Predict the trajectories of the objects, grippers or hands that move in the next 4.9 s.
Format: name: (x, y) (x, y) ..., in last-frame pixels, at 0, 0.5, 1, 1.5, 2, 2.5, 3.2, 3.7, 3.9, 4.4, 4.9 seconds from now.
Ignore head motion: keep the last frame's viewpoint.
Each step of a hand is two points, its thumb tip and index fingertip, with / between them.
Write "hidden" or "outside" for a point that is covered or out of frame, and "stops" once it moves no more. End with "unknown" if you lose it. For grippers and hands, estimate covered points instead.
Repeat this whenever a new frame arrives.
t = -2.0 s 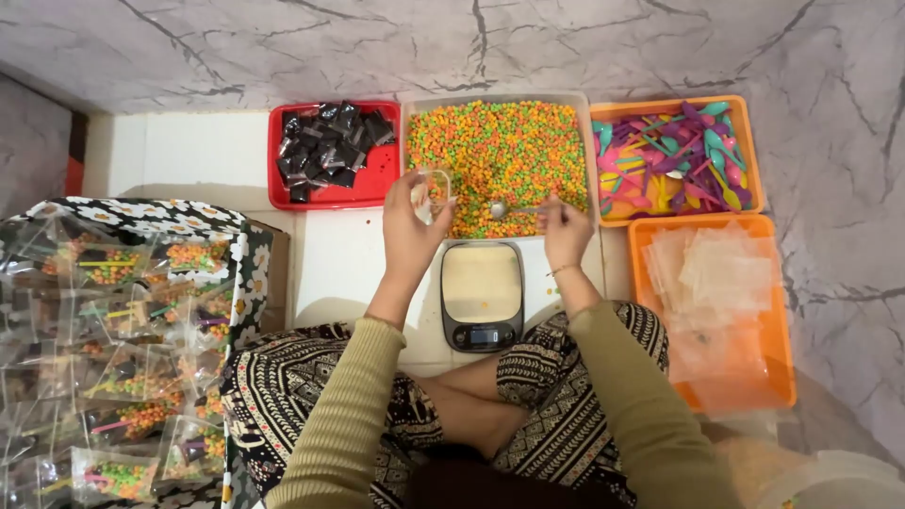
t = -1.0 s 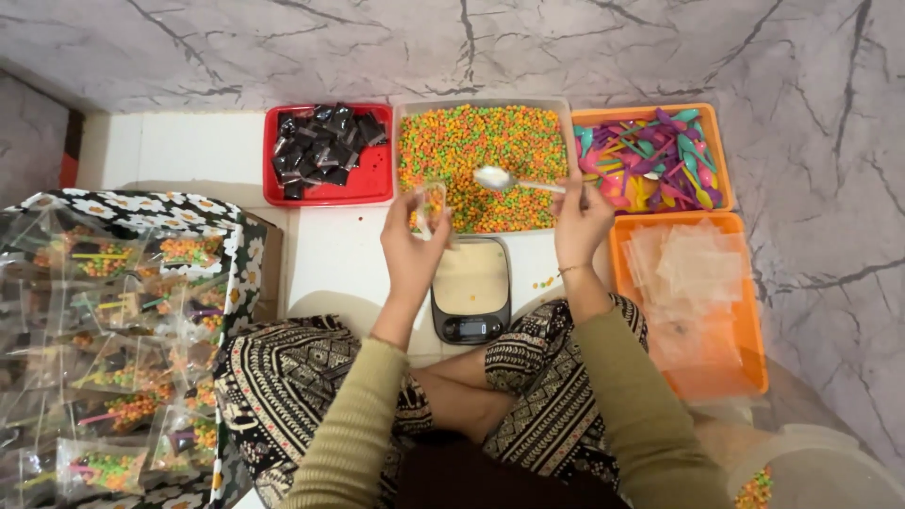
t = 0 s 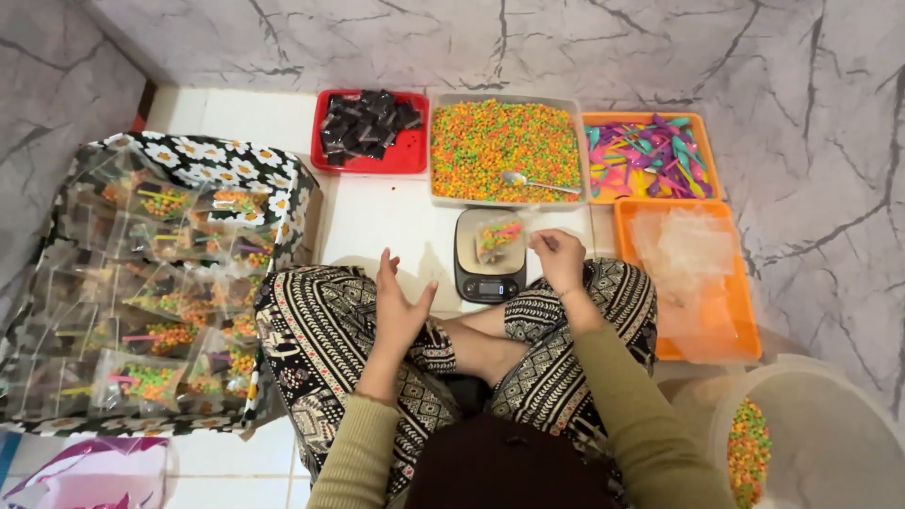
clear plastic snack bag: (499, 236) (491, 235) (491, 234) (491, 234) (491, 233) (505, 210) (359, 129) (348, 148) (353, 139) (350, 143) (378, 192)
small black sachet: hidden hidden hidden hidden hidden hidden hidden hidden hidden (404, 119) (425, 227)
left hand: (435, 285)/(384, 249) (439, 278)/(398, 246) (439, 278)/(402, 245) (438, 278)/(403, 245) (440, 281)/(407, 247) (495, 276)/(467, 214) (417, 202)/(381, 182) (409, 232)/(376, 209) (416, 228)/(380, 205) (417, 232)/(383, 206) (440, 259)/(408, 213)
right hand: (534, 234)/(533, 232) (531, 252)/(530, 243) (553, 252)/(551, 236) (552, 252)/(549, 234) (519, 250)/(525, 250) (507, 236)/(510, 236) (431, 145)/(432, 137) (417, 135)/(424, 140) (418, 146)/(410, 115) (415, 122)/(421, 122) (438, 219)/(439, 222)

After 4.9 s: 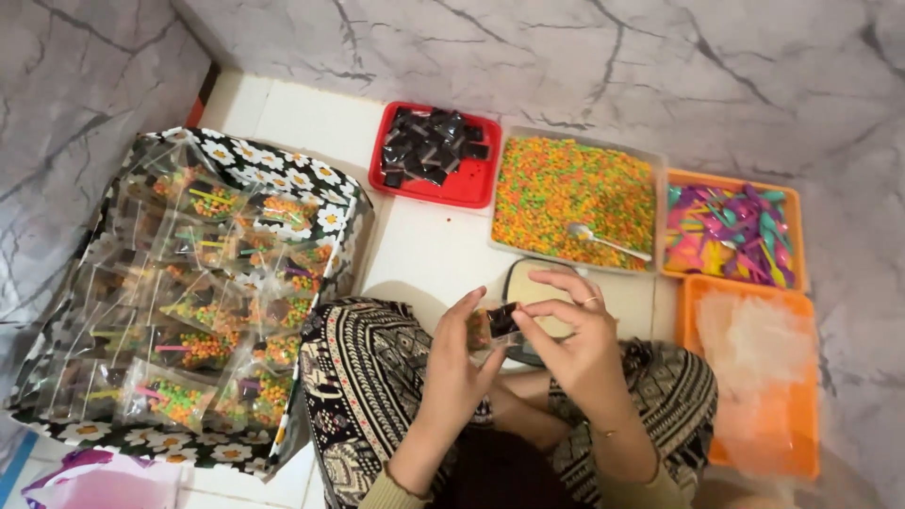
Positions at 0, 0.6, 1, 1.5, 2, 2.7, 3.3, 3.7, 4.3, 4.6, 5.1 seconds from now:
clear plastic snack bag: (481, 328) outside outside outside outside outside outside outside outside outside outside
small black sachet: (502, 320) (557, 394) (593, 442) (587, 470) (579, 473) hidden hidden hidden hidden hidden hidden
left hand: (506, 345)/(481, 291) (574, 450)/(584, 410) outside/(592, 404) (586, 482)/(575, 465) (573, 450)/(569, 448) (597, 507)/(597, 501) (594, 505)/(597, 495) outside (597, 502)/(598, 489) (597, 500)/(608, 500) (570, 494)/(573, 483)
right hand: (519, 315)/(519, 316) (568, 442)/(555, 451) (599, 466)/(603, 473) (586, 484)/(599, 485) outside/(584, 467) outside/(613, 490) outside/(594, 505) (610, 505)/(619, 487) (608, 497)/(608, 493) (593, 498)/(600, 491) (577, 467)/(592, 459)

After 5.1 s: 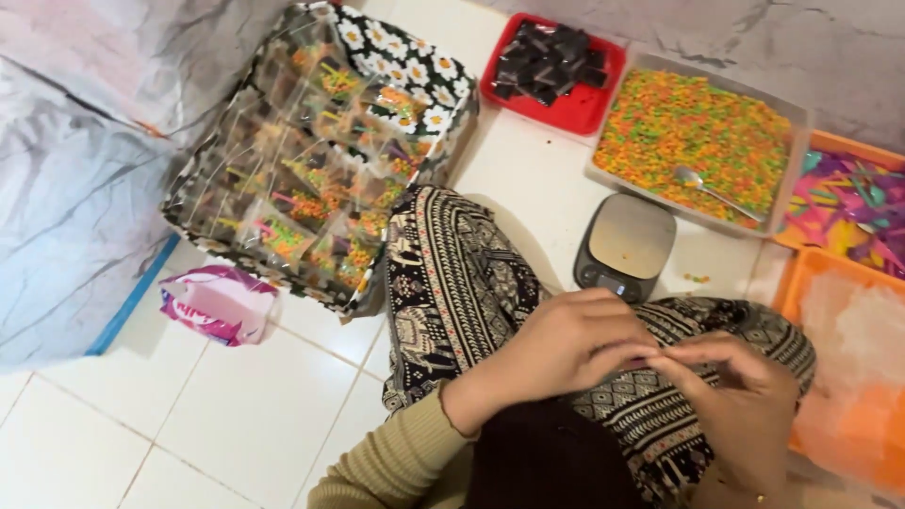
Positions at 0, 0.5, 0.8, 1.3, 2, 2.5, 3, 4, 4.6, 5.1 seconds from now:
clear plastic snack bag: (643, 362) (314, 172) (305, 188) hidden hidden hidden hidden hidden hidden hidden
small black sachet: hidden (296, 164) (283, 180) hidden hidden hidden hidden hidden hidden hidden
clear plastic snack bag: hidden hidden hidden hidden (828, 337) (889, 344) (810, 287) (741, 310) (708, 315) (750, 312)
left hand: (652, 354)/(654, 352) (267, 152)/(280, 155) (264, 167)/(267, 170) (364, 193)/(361, 181) (573, 253)/(572, 239) (658, 303)/(668, 287) (772, 307)/(775, 297) (750, 346)/(737, 338) (685, 328)/(683, 326) (741, 341)/(817, 291)
right hand: (651, 361)/(670, 356) (711, 317)/(725, 294) (749, 327)/(751, 314) (854, 344)/(850, 338) (797, 336)/(843, 354) (873, 344)/(865, 336) (741, 324)/(782, 302) (738, 343)/(724, 331) (713, 327)/(723, 325) (749, 321)/(760, 323)

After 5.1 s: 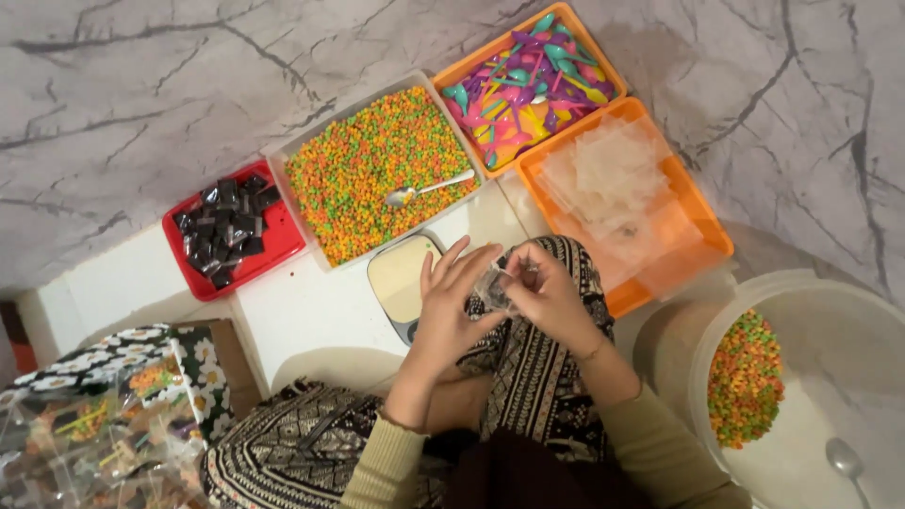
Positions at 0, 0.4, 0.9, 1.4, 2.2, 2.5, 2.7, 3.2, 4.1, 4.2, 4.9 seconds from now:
metal spoon: (428, 188) (428, 188) (428, 188) (428, 188) (436, 193) (426, 170) (431, 123) (407, 165) (400, 141) (408, 164) (364, 160)
clear plastic snack bag: (493, 286) (474, 208) (482, 200) (469, 227) (295, 241) (284, 235) (289, 233) (312, 221) (313, 202) (315, 205) (340, 209)
small pink plastic spoon: hidden hidden hidden (472, 224) (294, 240) (284, 228) (293, 225) (316, 215) (320, 197) (321, 203) (326, 195)
left hand: (508, 313)/(500, 246) (501, 229)/(465, 174) (504, 219)/(466, 167) (493, 252)/(450, 201) (332, 244)/(272, 228) (324, 231)/(264, 217) (327, 231)/(267, 215) (343, 228)/(292, 204) (334, 203)/(304, 194) (338, 211)/(303, 197) (360, 224)/(321, 193)
right hand: (506, 282)/(512, 278) (511, 151)/(506, 144) (503, 142)/(504, 140) (477, 218)/(479, 203) (459, 187)/(463, 185) (435, 158)/(435, 159) (441, 101)/(446, 115) (434, 139)/(430, 151) (407, 137)/(409, 145) (413, 148)/(419, 165) (387, 123)/(384, 143)

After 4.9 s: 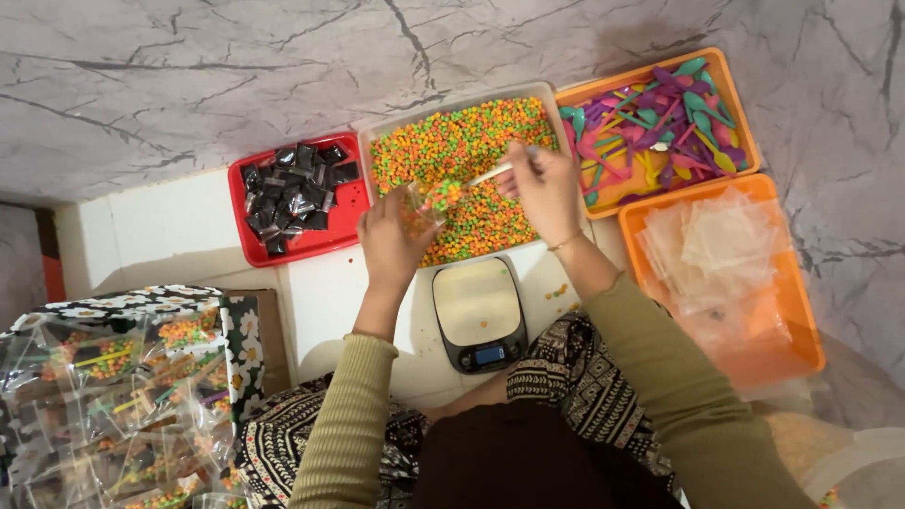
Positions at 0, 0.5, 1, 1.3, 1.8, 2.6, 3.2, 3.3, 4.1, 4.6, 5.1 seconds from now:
metal spoon: (478, 180) (462, 217) (497, 221) (493, 203) (469, 174) (499, 203) (468, 181) (501, 172) (523, 227) stops
clear plastic snack bag: (421, 212) (417, 199) (402, 213) (402, 217) (436, 201) (426, 211) (431, 203) (420, 209) outside outside outside
small pink plastic spoon: (418, 200) (427, 196) (411, 204) (409, 211) (419, 210) (434, 208) (441, 266) (443, 277) (459, 406) (469, 489) outside
left hand: (437, 233)/(407, 191) (438, 207)/(409, 176) (429, 228)/(387, 185) (432, 229)/(394, 189) (464, 218)/(422, 179) (451, 230)/(417, 190) (457, 218)/(417, 184) (451, 222)/(408, 190) (485, 367)/(431, 336) (483, 415)/(435, 382) (541, 470)/(443, 400)
right hand: (514, 146)/(501, 164) (472, 224)/(459, 216) (502, 203)/(501, 221) (532, 175)/(519, 190) (493, 153)/(486, 164) (539, 182)/(524, 194) (487, 182)/(481, 181) (539, 175)/(527, 176) (475, 363)/(466, 359) (491, 458)/(478, 443) (524, 438)/(516, 423)

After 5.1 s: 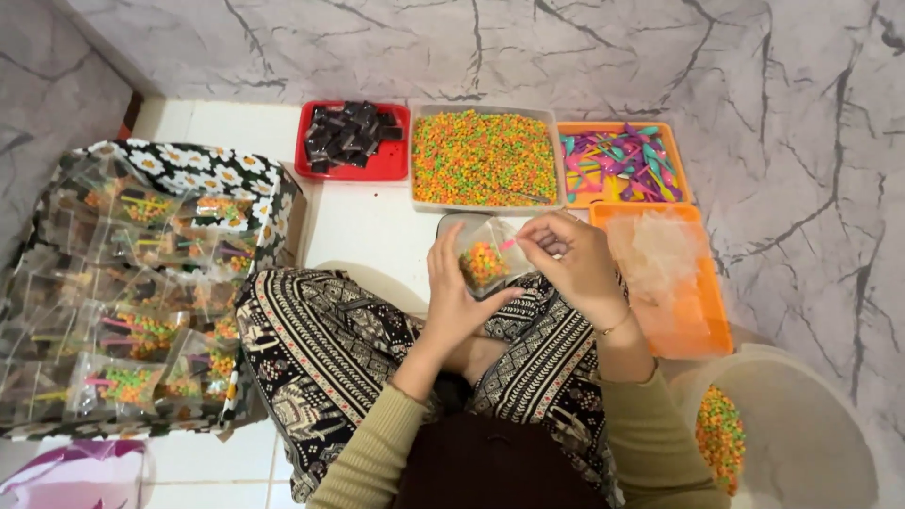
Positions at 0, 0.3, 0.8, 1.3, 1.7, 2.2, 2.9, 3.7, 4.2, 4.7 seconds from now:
clear plastic snack bag: (488, 259) (475, 259) (471, 226) (470, 233) (469, 233) (469, 233) (455, 238) (358, 177) (354, 184) (402, 229)
small pink plastic spoon: (505, 246) (492, 255) (495, 227) (490, 246) (484, 245) (484, 245) hidden hidden hidden hidden
small black sachet: hidden hidden hidden hidden hidden hidden hidden hidden (375, 113) (403, 212)
left hand: (522, 295)/(463, 224) (505, 283)/(482, 244) (425, 279)/(380, 239) (423, 278)/(394, 249) (422, 278)/(394, 250) (423, 280)/(397, 250) (468, 271)/(440, 204) (378, 190)/(336, 149) (381, 188)/(332, 155) (425, 241)/(383, 186)
right hand: (520, 243)/(517, 232) (515, 243)/(505, 237) (511, 239)/(511, 236) (514, 259)/(518, 244) (542, 250)/(545, 235) (538, 253)/(538, 240) (463, 234)/(467, 230) (384, 133)/(375, 127) (373, 126)/(369, 120) (410, 213)/(406, 205)

